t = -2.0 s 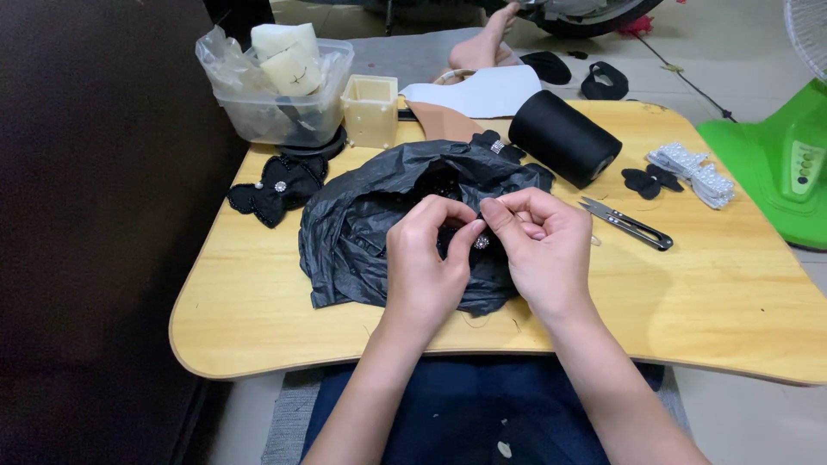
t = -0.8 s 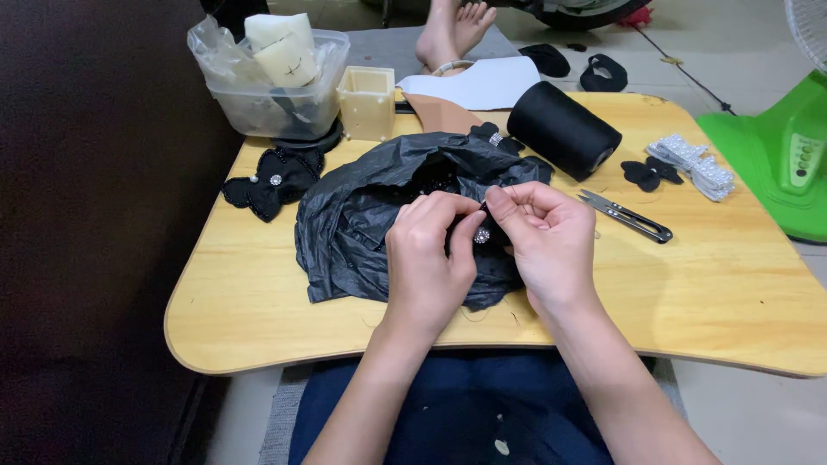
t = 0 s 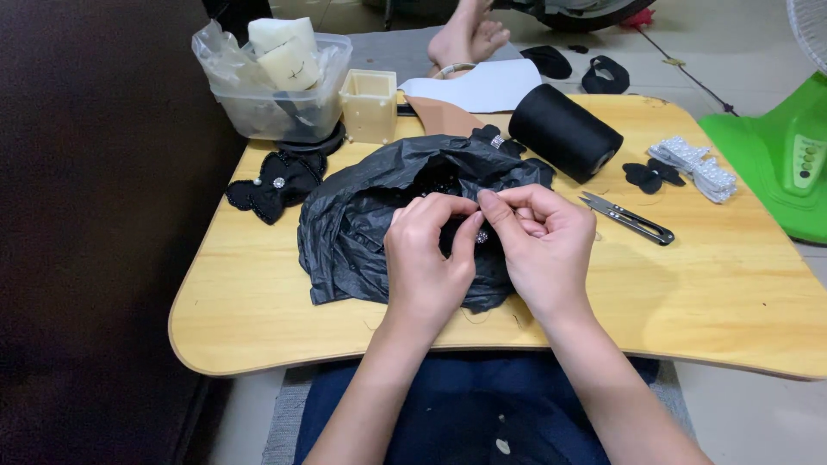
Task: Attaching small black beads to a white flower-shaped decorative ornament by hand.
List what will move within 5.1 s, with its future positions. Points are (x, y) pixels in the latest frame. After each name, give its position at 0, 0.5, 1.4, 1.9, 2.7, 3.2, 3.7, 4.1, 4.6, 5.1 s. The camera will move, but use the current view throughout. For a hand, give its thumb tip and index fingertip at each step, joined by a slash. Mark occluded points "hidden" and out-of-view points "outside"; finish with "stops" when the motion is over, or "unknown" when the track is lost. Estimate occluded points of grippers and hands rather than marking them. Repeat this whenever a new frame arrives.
black fabric flower ornament with rhinestone center: (482, 238) (475, 233) (472, 240) (486, 226) (469, 244) (467, 246) (476, 239) (483, 241) (482, 242) (459, 233)
left hand: (476, 215)/(479, 213) (466, 209)/(471, 209) (473, 208)/(474, 205) (466, 200)/(481, 202) (468, 204)/(471, 204) (469, 201)/(472, 207) (475, 208)/(482, 211) (478, 222)/(485, 216) (480, 219)/(488, 215) (454, 209)/(460, 196)
right hand: (482, 194)/(485, 198) (483, 192)/(483, 203) (488, 197)/(486, 207) (504, 179)/(497, 194) (481, 199)/(483, 211) (478, 201)/(477, 211) (492, 197)/(489, 209) (498, 197)/(492, 210) (487, 200)/(492, 201) (485, 178)/(481, 177)

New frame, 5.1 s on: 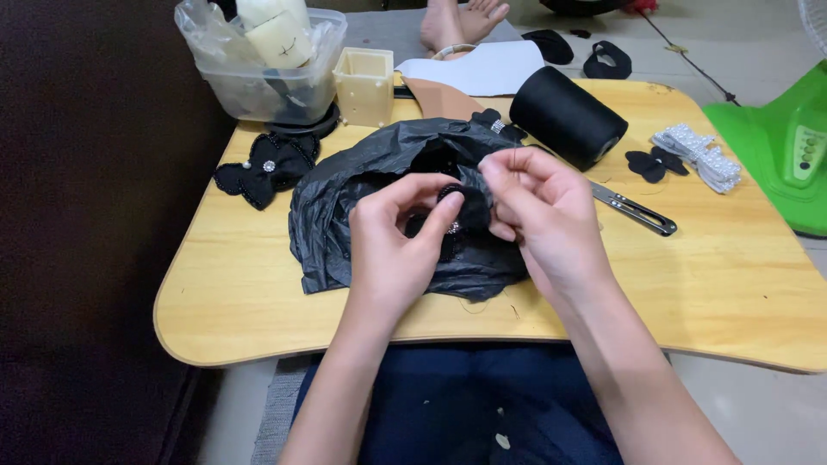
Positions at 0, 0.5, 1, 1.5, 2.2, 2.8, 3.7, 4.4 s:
black fabric flower ornament with rhinestone center: (459, 222) (409, 230) (416, 220) (406, 217) (470, 231) (478, 227) (527, 250) (527, 250)
thin sewing needle with black thread: (488, 160) (559, 143) (556, 148) (560, 143) (527, 189) (541, 183) (547, 169) (571, 162)
left hand: (454, 198)/(460, 184) (421, 192)/(426, 193) (426, 181)/(431, 181) (416, 179)/(419, 180) (434, 165)/(460, 184) (469, 202)/(466, 197) (400, 214)/(403, 213) (461, 219)/(458, 218)
right hand: (487, 165)/(483, 164) (554, 151)/(532, 174) (551, 160)/(531, 183) (554, 154)/(541, 174) (488, 194)/(488, 201) (499, 194)/(499, 198) (555, 183)/(532, 184) (578, 174)/(565, 176)

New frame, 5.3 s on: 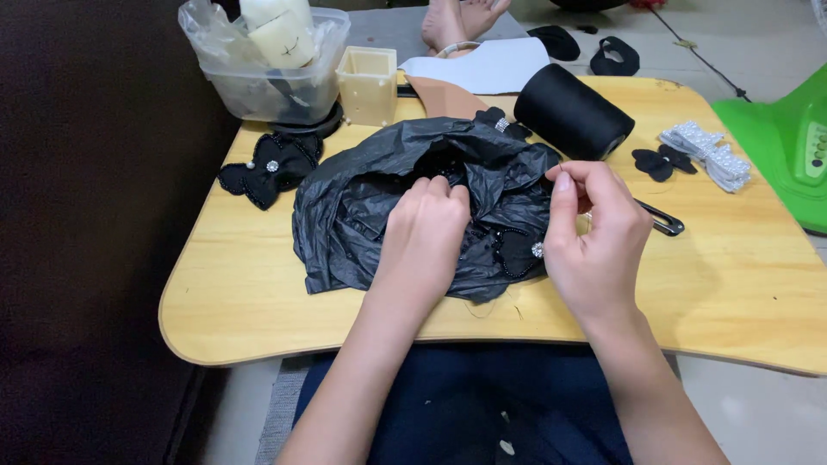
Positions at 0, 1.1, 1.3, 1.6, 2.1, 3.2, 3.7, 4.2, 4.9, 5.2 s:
thin sewing needle with black thread: (558, 163) (464, 189) (464, 190) (468, 191) (465, 192) (470, 191) (511, 176) (519, 174) stops
left hand: (459, 211)/(454, 216) (457, 175)/(461, 170) (456, 174)/(460, 171) (458, 176)/(463, 172) (458, 178)/(464, 175) (466, 180)/(471, 175) (437, 181)/(429, 172) (461, 222)/(459, 222) (445, 237)/(433, 232) (446, 245)/(431, 225)
right hand: (569, 175)/(546, 179) (473, 209)/(455, 202) (471, 209)/(455, 200) (474, 210)/(460, 202) (474, 207)/(456, 203) (476, 204)/(460, 200) (515, 180)/(507, 179) (523, 183)/(520, 182) (519, 185)/(513, 186) (522, 186)/(516, 188)

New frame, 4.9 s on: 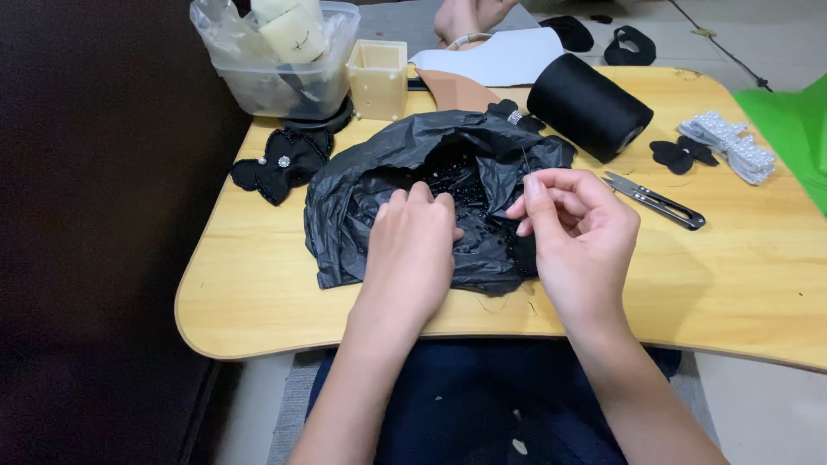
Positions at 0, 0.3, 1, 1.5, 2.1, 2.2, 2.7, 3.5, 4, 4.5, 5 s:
thin sewing needle with black thread: (526, 164) (531, 164) (529, 165) (524, 164) (495, 188) (495, 188) (498, 191) (485, 199) stops
pinch of small black beads: hidden hidden hidden hidden (488, 169) (486, 170) (490, 179) (476, 180) stops
left hand: (455, 232)/(444, 227) (456, 240)/(441, 220) (503, 218)/(496, 216) (490, 177)/(493, 177) (486, 168)/(491, 167) (485, 169)/(489, 167) (489, 177)/(489, 171) (470, 168)/(474, 161) stops
right hand: (531, 178)/(525, 180) (535, 180)/(528, 181) (536, 179)/(528, 177) (529, 180)/(522, 179) (502, 204)/(495, 210) (504, 205)/(494, 210) (505, 201)/(495, 206) (493, 209)/(487, 213) stops

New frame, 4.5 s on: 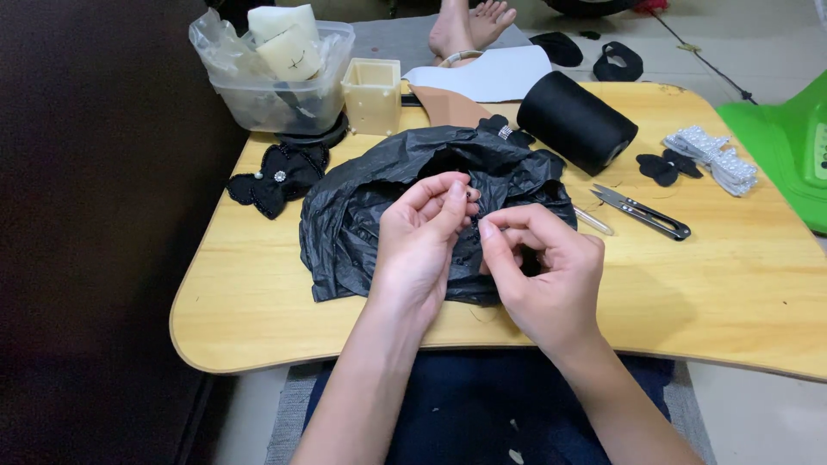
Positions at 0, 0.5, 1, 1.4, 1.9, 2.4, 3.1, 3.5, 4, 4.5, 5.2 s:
thin sewing needle with black thread: (476, 214) (477, 214) (497, 202) (506, 199) (505, 199) (504, 200) (503, 200) (499, 200) (471, 215) (474, 213) (548, 188)
left hand: (463, 185)/(466, 176) (463, 184)/(466, 176) (455, 189)/(452, 191) (459, 263)/(440, 265) (448, 249)/(430, 261) (432, 233)/(418, 236) (428, 269)/(425, 238) (442, 183)/(440, 183) (459, 192)/(447, 185) (466, 193)/(454, 182) (547, 211)/(522, 188)
right hand: (484, 224)/(478, 227) (486, 223)/(476, 230) (503, 208)/(496, 213) (514, 204)/(508, 210) (509, 205)/(506, 209) (511, 206)/(504, 209) (510, 206)/(504, 210) (507, 206)/(500, 210) (476, 227)/(471, 231) (481, 222)/(474, 229) (556, 180)/(537, 190)

